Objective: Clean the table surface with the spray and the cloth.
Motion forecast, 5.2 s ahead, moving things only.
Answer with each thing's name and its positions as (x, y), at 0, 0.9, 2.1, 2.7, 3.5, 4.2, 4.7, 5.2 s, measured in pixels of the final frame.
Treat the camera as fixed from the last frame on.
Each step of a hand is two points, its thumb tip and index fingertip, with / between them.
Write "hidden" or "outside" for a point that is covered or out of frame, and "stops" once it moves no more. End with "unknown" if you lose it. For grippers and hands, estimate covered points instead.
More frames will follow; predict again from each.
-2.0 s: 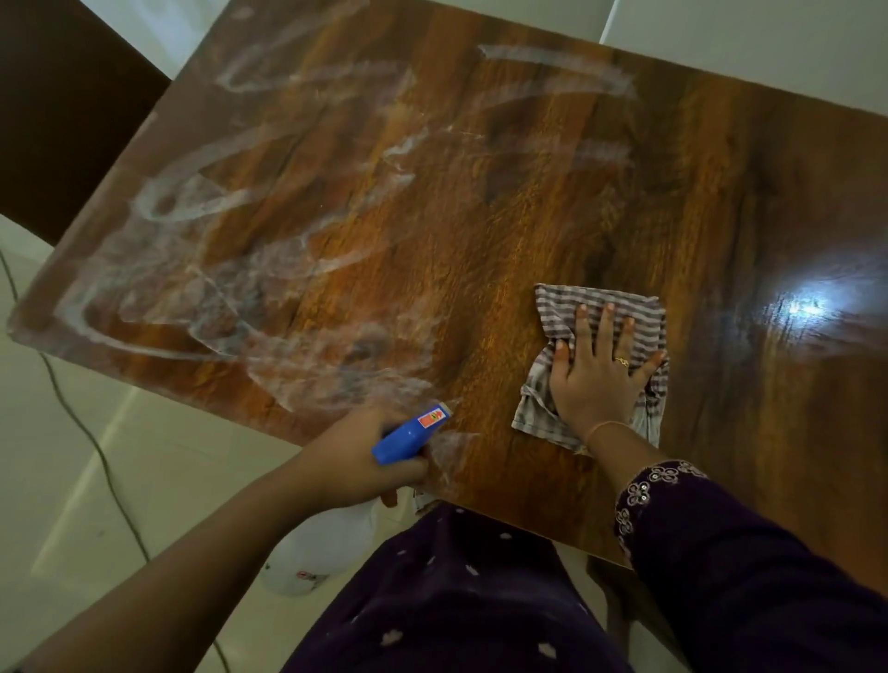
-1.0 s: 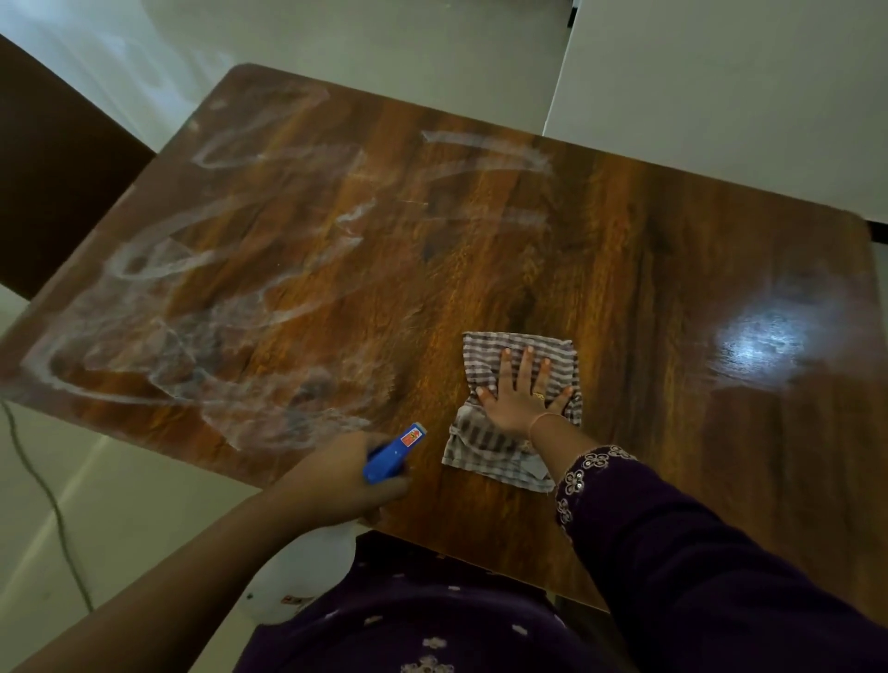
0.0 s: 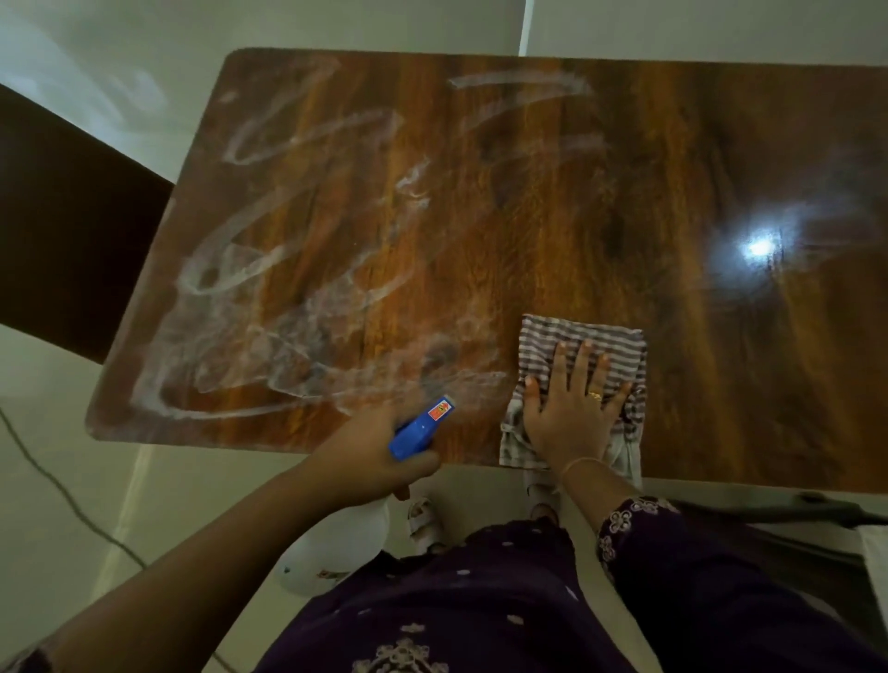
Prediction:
white spray bottle with blue nozzle: (347, 525) (365, 519) (415, 535) (314, 547) (234, 563) (165, 583) (165, 566) (135, 560)
checked cloth: (576, 398) (621, 402) (520, 312) (412, 389) (418, 401) (422, 382) (325, 405) (338, 405)
left hand: (438, 453)/(422, 455) (457, 445)/(448, 446) (448, 420)/(426, 433) (327, 439)/(326, 443) (262, 458)/(276, 462) (203, 474)/(220, 475) (192, 459)/(209, 463) (167, 453)/(164, 457)
right hand: (532, 386)/(561, 354) (578, 390)/(611, 367) (482, 324)/(472, 283) (380, 427)/(357, 392) (380, 430)/(377, 388) (390, 404)/(381, 360) (292, 461)/(267, 425) (300, 443)/(278, 406)

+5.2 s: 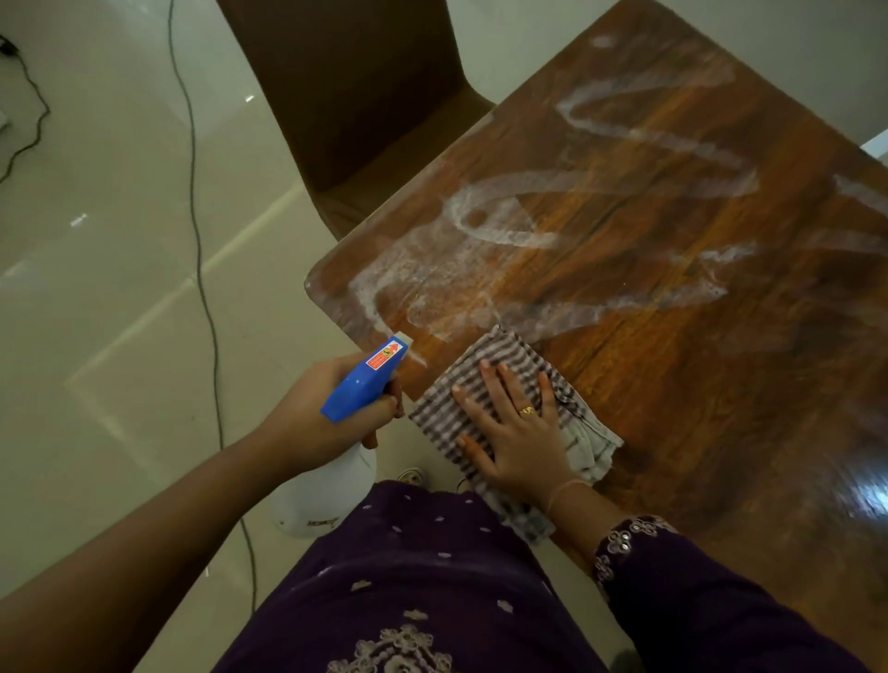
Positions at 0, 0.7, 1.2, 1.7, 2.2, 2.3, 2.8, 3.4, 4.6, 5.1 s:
white spray bottle with blue nozzle: (330, 480) (319, 482) (349, 471) (297, 433) (165, 373) (157, 361) (165, 341) (191, 315) (238, 293) (254, 298)
checked cloth: (513, 426) (494, 394) (470, 354) (463, 372) (387, 314) (404, 331) (379, 303) (385, 308) (419, 305) (436, 275)
left hand: (395, 397)/(394, 402) (387, 389)/(386, 396) (405, 377)/(407, 380) (363, 349)/(355, 356) (248, 300)/(245, 306) (244, 292)/(243, 300) (249, 280)/(248, 284) (278, 257)/(272, 252) (322, 240)/(316, 235) (337, 242)/(332, 239)
right hand: (460, 432)/(460, 381) (442, 399)/(439, 351) (422, 362)/(407, 318) (411, 385)/(400, 347) (334, 309)/(327, 273) (362, 341)/(348, 304) (330, 329)/(318, 289) (333, 326)/(326, 293) (371, 283)/(373, 252) (356, 278)/(367, 241)

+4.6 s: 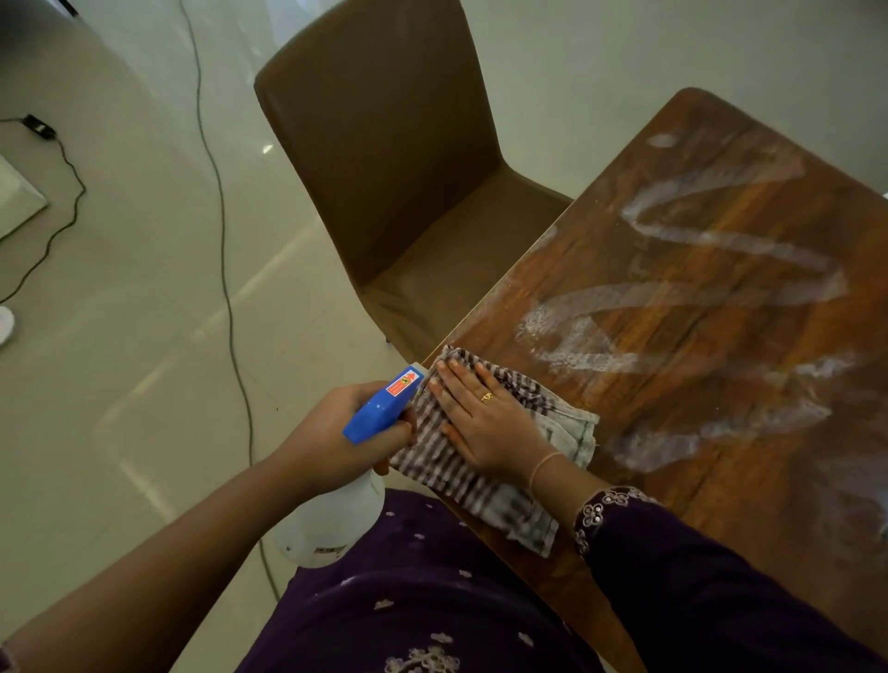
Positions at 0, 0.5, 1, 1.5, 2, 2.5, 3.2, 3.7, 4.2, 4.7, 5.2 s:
white spray bottle with blue nozzle: (337, 505) (354, 509) (384, 497) (415, 472) (409, 475) (360, 442) (387, 409) (380, 373) (412, 386) (491, 389) (608, 390)
checked cloth: (495, 441) (511, 407) (544, 355) (581, 286) (524, 390) (604, 414) (609, 485) (558, 446) (548, 460) (761, 528) (777, 475)
left hand: (414, 421)/(414, 426) (431, 423)/(430, 428) (459, 414)/(448, 416) (487, 395)/(474, 397) (482, 406)/(479, 409) (462, 403)/(449, 398) (481, 381)/(479, 380) (482, 352)/(472, 341) (505, 379)/(506, 377) (581, 384)/(587, 387) (692, 381)/(708, 386)
right hand: (444, 422)/(441, 381) (429, 417)/(434, 368) (478, 349)/(467, 314) (531, 257)/(538, 220) (456, 400)/(445, 367) (545, 379)/(561, 343) (547, 443)/(566, 404) (512, 413)/(516, 371) (497, 436)/(501, 395) (756, 465)/(802, 463) (754, 419)/(796, 398)

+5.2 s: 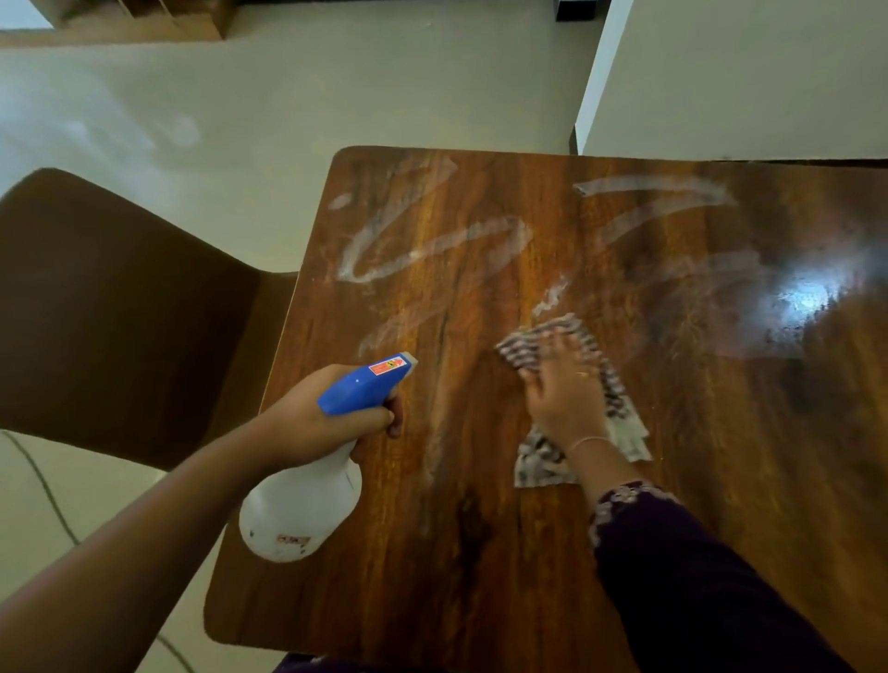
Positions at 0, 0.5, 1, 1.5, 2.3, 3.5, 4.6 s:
white spray bottle with blue nozzle: (309, 483) (363, 476) (359, 465) (298, 449) (231, 440) (199, 408) (204, 381)
checked cloth: (572, 402) (540, 394) (634, 366) (566, 336) (524, 356) (384, 327) (459, 277)
left hand: (390, 416)/(395, 417) (438, 407)/(433, 411) (420, 387)/(414, 396) (362, 377)/(362, 377) (306, 366)/(299, 375) (257, 332)/(247, 339) (258, 313)/(260, 318)
right hand: (529, 371)/(547, 334) (481, 377)/(484, 339) (590, 337)/(606, 305) (513, 304)/(531, 273) (471, 330)/(487, 297) (331, 321)/(334, 289) (418, 252)/(438, 224)

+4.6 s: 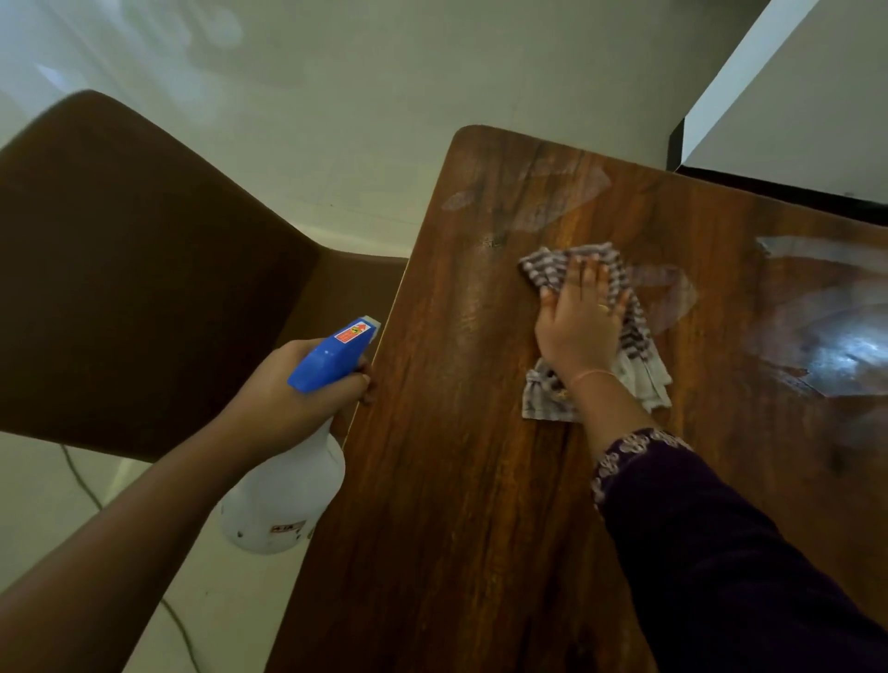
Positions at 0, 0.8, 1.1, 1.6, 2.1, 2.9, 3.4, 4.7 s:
white spray bottle with blue nozzle: (291, 469) (307, 440) (336, 457) (615, 561) (801, 610) (767, 475) (783, 448) (723, 393)
checked cloth: (594, 334) (614, 335) (693, 368) (738, 396) outside (883, 429) (885, 430) outside
left hand: (366, 374)/(368, 381) (375, 346)/(378, 350) (413, 368)/(412, 375) (665, 449)/(678, 457) (825, 486)/(870, 505) (833, 399)/(837, 425) outside/(860, 412) (824, 316)/(789, 313)
right hand: (548, 292)/(578, 258) (573, 293)/(598, 261) (660, 307)/(717, 303) (720, 373)/(742, 330) outside (837, 394)/(871, 358) (840, 392)/(878, 357) (872, 356)/outside

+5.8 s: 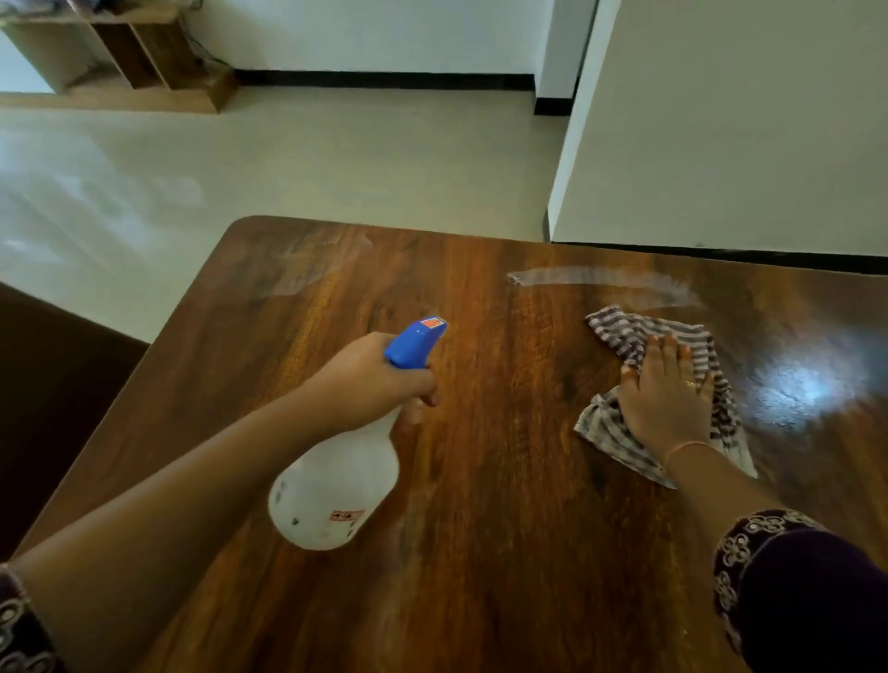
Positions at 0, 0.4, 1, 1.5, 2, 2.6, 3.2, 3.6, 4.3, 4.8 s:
white spray bottle with blue nozzle: (344, 458) (213, 456) (77, 422) (56, 421) (68, 411) (77, 402) (78, 402) (89, 407) (165, 407) (339, 431)
checked cloth: (663, 395) (568, 366) (367, 332) (286, 352) (291, 306) (279, 265) (388, 260) (330, 279) (416, 299) (488, 333)
left hand: (434, 380)/(428, 391) (299, 369)/(286, 379) (177, 331)/(165, 338) (136, 327)/(131, 337) (135, 307)/(133, 312) (138, 299)/(128, 301) (152, 302)/(133, 309) (169, 310)/(163, 315) (237, 302)/(235, 312) (383, 316)/(370, 329)
right hand: (629, 366)/(655, 338) (530, 341)/(565, 314) (319, 312)/(348, 278) (227, 342)/(243, 296) (245, 292)/(251, 259) (233, 246)/(245, 217) (357, 231)/(383, 213) (288, 263)/(304, 235) (384, 289)/(388, 256) (470, 319)/(470, 284)

